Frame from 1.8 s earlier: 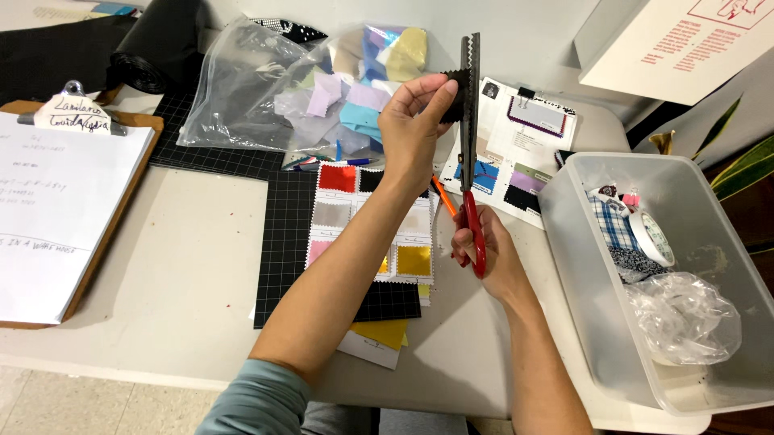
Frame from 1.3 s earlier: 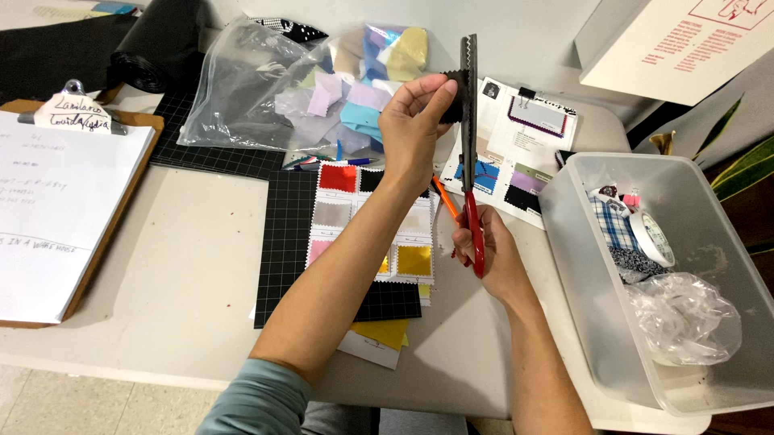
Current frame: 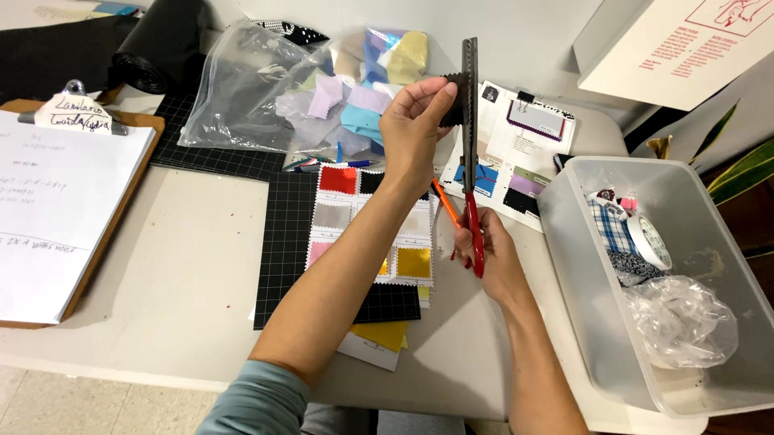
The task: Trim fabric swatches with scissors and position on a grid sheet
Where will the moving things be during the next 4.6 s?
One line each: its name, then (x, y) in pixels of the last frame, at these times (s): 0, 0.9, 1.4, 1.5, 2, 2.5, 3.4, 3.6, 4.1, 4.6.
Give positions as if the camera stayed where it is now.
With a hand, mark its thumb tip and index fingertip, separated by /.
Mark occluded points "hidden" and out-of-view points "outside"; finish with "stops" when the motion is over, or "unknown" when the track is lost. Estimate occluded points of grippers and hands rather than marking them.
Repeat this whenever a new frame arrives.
red-handled pinking shears: (469, 184) (469, 187) (468, 187) (468, 187) (466, 187) (467, 187) (485, 179) (508, 186) (513, 198) (515, 204)
black fabric swatch: (455, 99) (454, 101) (453, 100) (453, 100) (452, 103) (452, 103) (451, 104) (458, 106) (472, 116) (419, 194)
left hand: (450, 87)/(443, 85) (447, 87)/(442, 87) (446, 88)/(441, 86) (446, 86)/(441, 86) (446, 88)/(440, 87) (446, 89)/(441, 88) (446, 94)/(441, 90) (452, 100)/(446, 92) (468, 126)/(461, 95) (407, 202)/(422, 146)
right hand: (458, 223)/(458, 226) (465, 234)/(460, 228) (463, 233)/(462, 231) (458, 230)/(460, 227) (454, 229)/(457, 231) (450, 231)/(458, 232) (465, 220)/(472, 224) (509, 234)/(505, 229) (511, 245)/(525, 240) (429, 194)/(451, 167)

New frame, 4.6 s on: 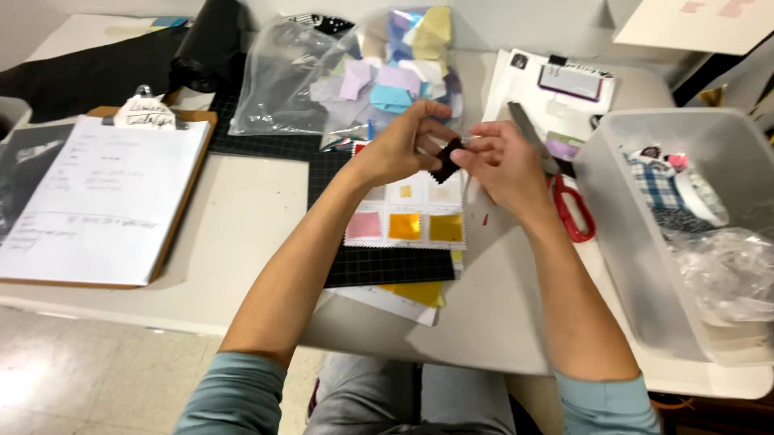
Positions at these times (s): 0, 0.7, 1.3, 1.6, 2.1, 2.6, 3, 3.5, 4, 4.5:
black fabric swatch: (446, 160) (409, 182) (403, 186) stops
left hand: (435, 168)/(447, 112) (364, 183)/(374, 174) (366, 193)/(380, 180) (383, 205)/(389, 184) (396, 219)/(394, 193) (396, 220)/(395, 193) (396, 220)/(393, 194) (396, 220)/(393, 195) (397, 217)/(392, 196) (398, 224)/(396, 196)
right hand: (456, 157)/(477, 131) (419, 179)/(433, 172) (414, 184)/(425, 172) (415, 185)/(425, 172) (413, 183)/(427, 167) (417, 184)/(428, 167) (418, 185)/(429, 168) (411, 179)/(420, 165) (389, 206)/(412, 185) (394, 220)/(411, 192)

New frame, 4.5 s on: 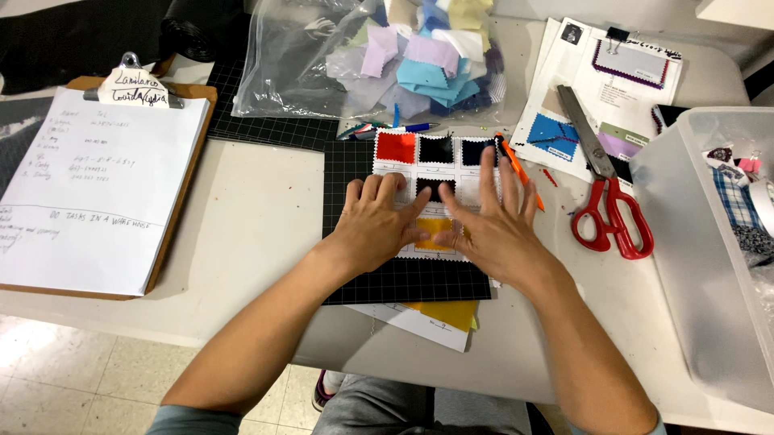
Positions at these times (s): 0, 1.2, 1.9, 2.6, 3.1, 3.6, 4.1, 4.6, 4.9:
orange pen: (521, 174) (521, 174) (521, 174) (521, 174) (526, 175) (534, 166) (540, 159) stops
left hand: (429, 233)/(426, 197) (374, 190)/(387, 183) (364, 178)/(368, 168) (385, 208)/(376, 184) (431, 244)/(417, 220) (431, 234)/(420, 217) (428, 179)/(414, 145) (357, 162)/(360, 146) (362, 184)/(374, 167)
right hand: (428, 232)/(444, 193) (430, 214)/(432, 187) (535, 200)/(551, 166) (446, 219)/(482, 172) (534, 242)/(531, 186) (469, 186)/(468, 159) (422, 180)/(430, 147) (515, 172)/(539, 147) (494, 185)/(515, 165)

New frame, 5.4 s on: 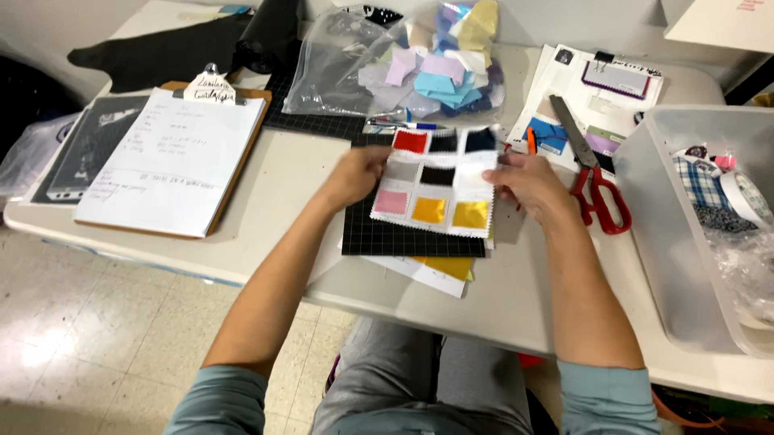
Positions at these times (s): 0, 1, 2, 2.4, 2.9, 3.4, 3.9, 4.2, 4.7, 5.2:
black fabric swatch: (437, 176) (485, 135) hidden hidden (447, 159) (443, 155) (443, 154) (443, 154) (445, 156) (551, 163)
white card with satin swatches: (437, 180) (475, 139) (745, 161) (679, 145) (447, 162) (443, 156) (444, 157) (443, 156) (446, 158) (550, 165)
black grid board: (416, 196) (420, 194) (528, 132) (475, 125) (441, 145) (441, 144) (445, 143) (444, 143) (441, 140) (392, 107)
left hand: (374, 166)/(390, 150) (360, 165)/(350, 163) (541, 99)/(555, 92) (442, 77)/(449, 81) (382, 130)/(384, 113) (389, 136)/(400, 127) (386, 132)/(398, 125) (387, 132)/(399, 125) (380, 130)/(394, 126) (326, 122)/(326, 112)
right hand: (488, 176)/(504, 162) (502, 164)/(491, 161) (686, 154)/(679, 145) (619, 145)/(601, 149) (499, 155)/(500, 156) (497, 146)/(500, 149) (492, 146)/(505, 145) (492, 145)/(511, 144) (497, 149)/(511, 134) (606, 170)/(614, 157)

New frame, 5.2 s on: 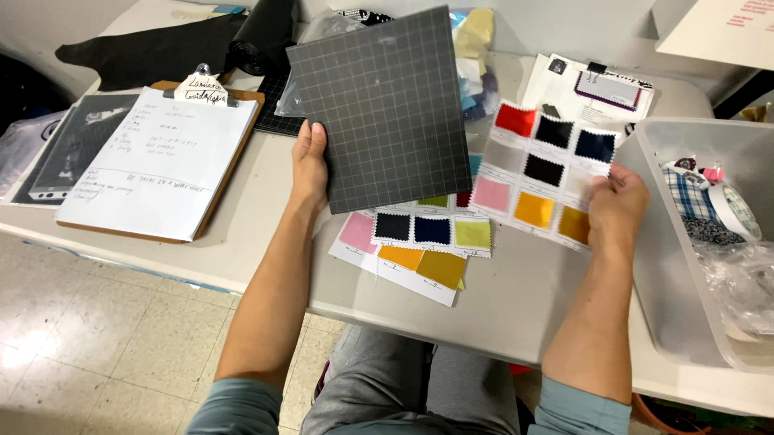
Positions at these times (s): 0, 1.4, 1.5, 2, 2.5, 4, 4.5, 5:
black fabric swatch: (544, 170) (516, 196) stops
white card with satin swatches: (543, 173) (517, 206) stops
black grid board: (385, 111) (429, 167) (428, 167) (427, 164) (429, 161) (459, 138) (452, 128) (456, 138)
left hand: (317, 125)/(318, 114) (369, 143)/(384, 143) (369, 144)/(384, 143) (367, 142)/(380, 146) (364, 140)/(379, 143) (366, 142)/(377, 134) (376, 149)/(385, 152) (393, 183)/(396, 143)
right hand: (598, 179)/(606, 166) (460, 89)/(472, 98) (453, 92)/(473, 99) (449, 120)/(477, 88) (488, 168)/(521, 80) (515, 141)/(519, 142) (517, 148)/(511, 148) (519, 152)/(515, 146)

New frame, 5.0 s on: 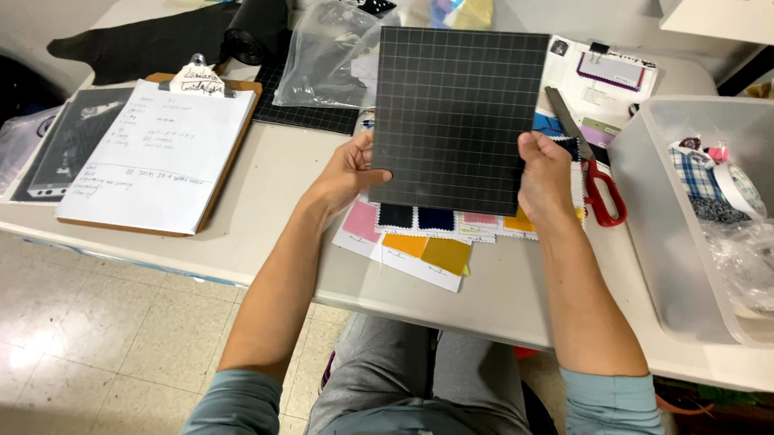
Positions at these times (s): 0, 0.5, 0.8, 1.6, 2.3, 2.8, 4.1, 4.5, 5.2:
black fabric swatch: (517, 179) (517, 179) (517, 179) (517, 179) (502, 178) (541, 155) (425, 116) stops
white card with satin swatches: (510, 221) (510, 221) (510, 221) (510, 221) (500, 180) (537, 156) (412, 112) (416, 111) (420, 115)
black grid board: (455, 122) (413, 93) (412, 95) (412, 94) (414, 92) (417, 99) (428, 107) stops
left hand: (392, 170)/(394, 130) (365, 130)/(365, 113) (351, 124)/(362, 114) (348, 124)/(360, 113) (353, 121)/(364, 123) (353, 128)/(362, 119) (367, 127)/(378, 119) stops
right hand: (519, 135)/(515, 129) (565, 187)/(609, 175) (566, 185)/(608, 174) (563, 171)/(586, 174) (545, 195)/(586, 186) (637, 150)/(626, 149) (489, 137)/(488, 135) (480, 130)/(480, 128) (480, 131)/(488, 124)

